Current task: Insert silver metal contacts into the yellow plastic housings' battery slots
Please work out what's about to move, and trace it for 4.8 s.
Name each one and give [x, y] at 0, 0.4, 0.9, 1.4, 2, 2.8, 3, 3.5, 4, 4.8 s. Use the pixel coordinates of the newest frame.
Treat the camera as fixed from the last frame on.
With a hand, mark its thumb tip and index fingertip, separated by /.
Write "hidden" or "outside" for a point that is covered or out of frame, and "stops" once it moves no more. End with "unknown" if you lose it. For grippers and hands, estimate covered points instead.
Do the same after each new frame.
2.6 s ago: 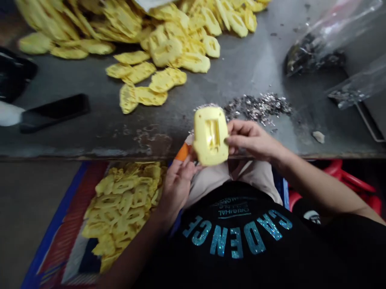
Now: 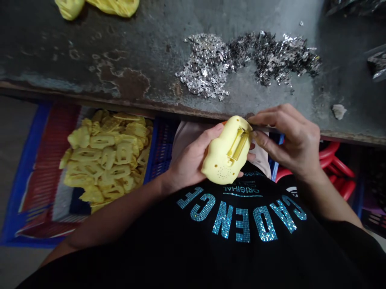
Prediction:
yellow plastic housing: [228, 150] [235, 147] [229, 143] [153, 109] [209, 140] [228, 158] [226, 154] [222, 151] [225, 151] [240, 143]
small silver metal contact: [241, 130] [229, 130] [211, 131] [189, 131] [207, 153] [226, 167] [225, 163] [220, 158] [223, 160] hidden
small silver metal contact: hidden hidden hidden [226, 93] [229, 118] [235, 144] [232, 142] [228, 137] [232, 138] hidden
left hand: [228, 122]/[249, 129] [234, 139]/[241, 124] [211, 129]/[227, 122] [149, 121]/[168, 92] [198, 111]/[227, 126] [230, 129]/[244, 141] [221, 119]/[243, 130] [224, 124]/[239, 137] [225, 124]/[245, 135] [240, 155]/[240, 137]
right hand: [251, 134]/[246, 128] [246, 136]/[247, 127] [238, 131]/[244, 119] [225, 104]/[223, 104] [231, 115]/[232, 118] [231, 145]/[241, 140] [225, 145]/[240, 138] [238, 136]/[230, 140] [242, 141]/[232, 145] [242, 142]/[249, 114]

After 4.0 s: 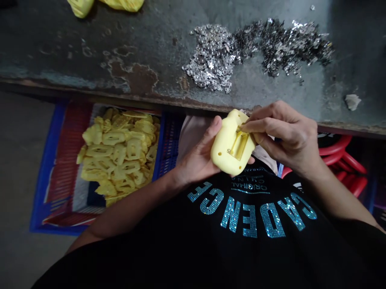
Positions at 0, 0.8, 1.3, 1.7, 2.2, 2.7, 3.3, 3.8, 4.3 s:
yellow plastic housing: [233, 143] [248, 134] [255, 127] [217, 109] [209, 114] [218, 121] [233, 132] [235, 143] [236, 152]
small silver metal contact: [230, 152] hidden hidden [220, 127] [211, 131] [219, 138] [231, 147] [232, 158] [231, 167]
small silver metal contact: [239, 129] hidden hidden [222, 99] [213, 104] [222, 110] [239, 121] [242, 132] [243, 140]
small silver metal contact: hidden hidden hidden hidden [254, 93] [255, 92] [261, 101] [262, 131] [258, 132]
left hand: [233, 114]/[252, 127] [247, 146]/[247, 129] [248, 133]/[248, 114] [208, 82]/[224, 91] [187, 85]/[222, 99] [204, 91]/[232, 105] [229, 100]/[250, 113] [225, 113]/[246, 120] [231, 123]/[250, 135]
right hand: [250, 132]/[240, 137] [250, 134]/[258, 104] [255, 127]/[265, 96] [264, 68]/[255, 64] [268, 95]/[257, 94] [259, 93]/[255, 93] [263, 103]/[257, 105] [263, 138]/[260, 137] [258, 140]/[256, 134]

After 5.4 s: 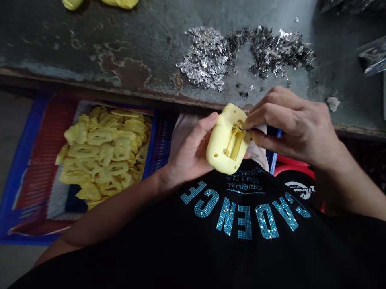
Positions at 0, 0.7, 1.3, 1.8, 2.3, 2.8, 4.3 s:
yellow plastic housing: [229, 139] [228, 138] [226, 136] [226, 137] [230, 139] [239, 144] hidden
small silver metal contact: [242, 128] [237, 128] [234, 127] [236, 128] [240, 131] hidden hidden
left hand: [227, 110]/[246, 109] [218, 108]/[237, 116] [217, 104]/[238, 111] [210, 104]/[236, 112] [216, 112]/[236, 118] [239, 158]/[236, 120] [113, 131]/[97, 121]
right hand: [242, 133]/[242, 135] [242, 128]/[238, 128] [246, 134]/[233, 128] [248, 132]/[237, 129] [253, 131]/[243, 116] [238, 141]/[240, 112] outside

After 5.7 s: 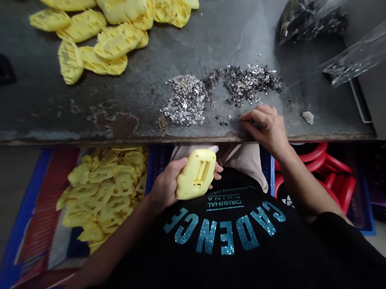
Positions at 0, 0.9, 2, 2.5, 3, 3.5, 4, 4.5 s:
yellow plastic housing: [196, 174] [196, 166] [205, 161] [211, 163] [221, 168] [212, 177] [215, 178] hidden
small silver metal contact: hidden hidden [264, 132] [266, 134] [247, 143] [226, 153] [228, 155] [225, 156]
left hand: [189, 156]/[214, 161] [187, 140]/[212, 148] [201, 133]/[221, 146] [205, 136]/[227, 146] [214, 142]/[235, 149] [211, 148]/[233, 159] [212, 148]/[236, 158] unknown
right hand: [243, 121]/[239, 122] [265, 91]/[267, 80] [268, 131]/[264, 133] [268, 132]/[266, 132] [248, 150]/[249, 149] [230, 163]/[227, 157] [232, 162]/[226, 159] [233, 164]/[223, 162]

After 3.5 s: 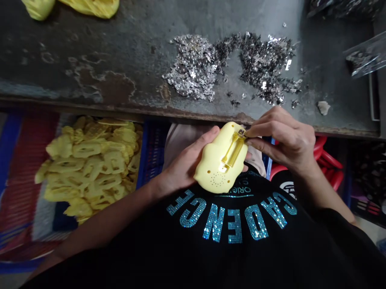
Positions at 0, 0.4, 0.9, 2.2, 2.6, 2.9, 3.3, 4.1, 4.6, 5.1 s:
yellow plastic housing: [221, 158] [223, 160] hidden [215, 160] [173, 117] [194, 131] [204, 133] [217, 151] [223, 155] [223, 152]
small silver metal contact: [242, 132] [243, 135] [239, 136] hidden [203, 134] [205, 151] [208, 151] [214, 166] [220, 167] [221, 162]
small silver metal contact: hidden hidden hidden hidden hidden [249, 114] [248, 112] [229, 140] [232, 144] [230, 141]
right hand: [245, 144]/[242, 138] [246, 144]/[241, 140] [246, 146]/[237, 143] [220, 141]/[221, 137] [242, 103]/[241, 107] [257, 113]/[257, 117] [255, 113]/[248, 112] [235, 144]/[235, 144] [238, 147]/[237, 149] [235, 145]/[234, 148]

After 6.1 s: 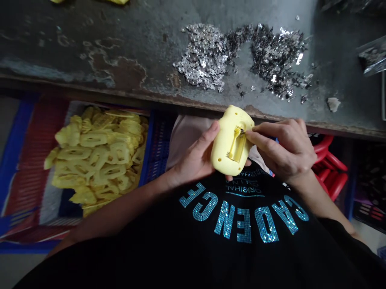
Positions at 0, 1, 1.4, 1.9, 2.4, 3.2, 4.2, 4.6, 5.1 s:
yellow plastic housing: [232, 140] [244, 149] [248, 150] [249, 154] [248, 150] [255, 141] [206, 113] [216, 119] [214, 121]
small silver metal contact: [230, 156] [245, 168] [249, 172] hidden hidden hidden [207, 133] [216, 138] [214, 140]
small silver metal contact: [242, 132] [254, 139] [256, 141] [257, 144] [257, 143] hidden [211, 107] [221, 111] [219, 113]
left hand: [223, 119]/[248, 127] [237, 135]/[249, 123] [239, 140]/[249, 131] [248, 146]/[253, 130] [244, 144]/[249, 123] [240, 166]/[242, 138] [183, 100]/[217, 105] [198, 104]/[226, 110] [201, 106]/[224, 108]
right hand: [254, 142]/[242, 136] [261, 149]/[253, 143] [266, 147]/[264, 144] [266, 144]/[263, 150] [262, 150]/[262, 150] [251, 146]/[260, 117] [248, 86]/[248, 90] [248, 83]/[245, 86] [249, 82]/[248, 88]

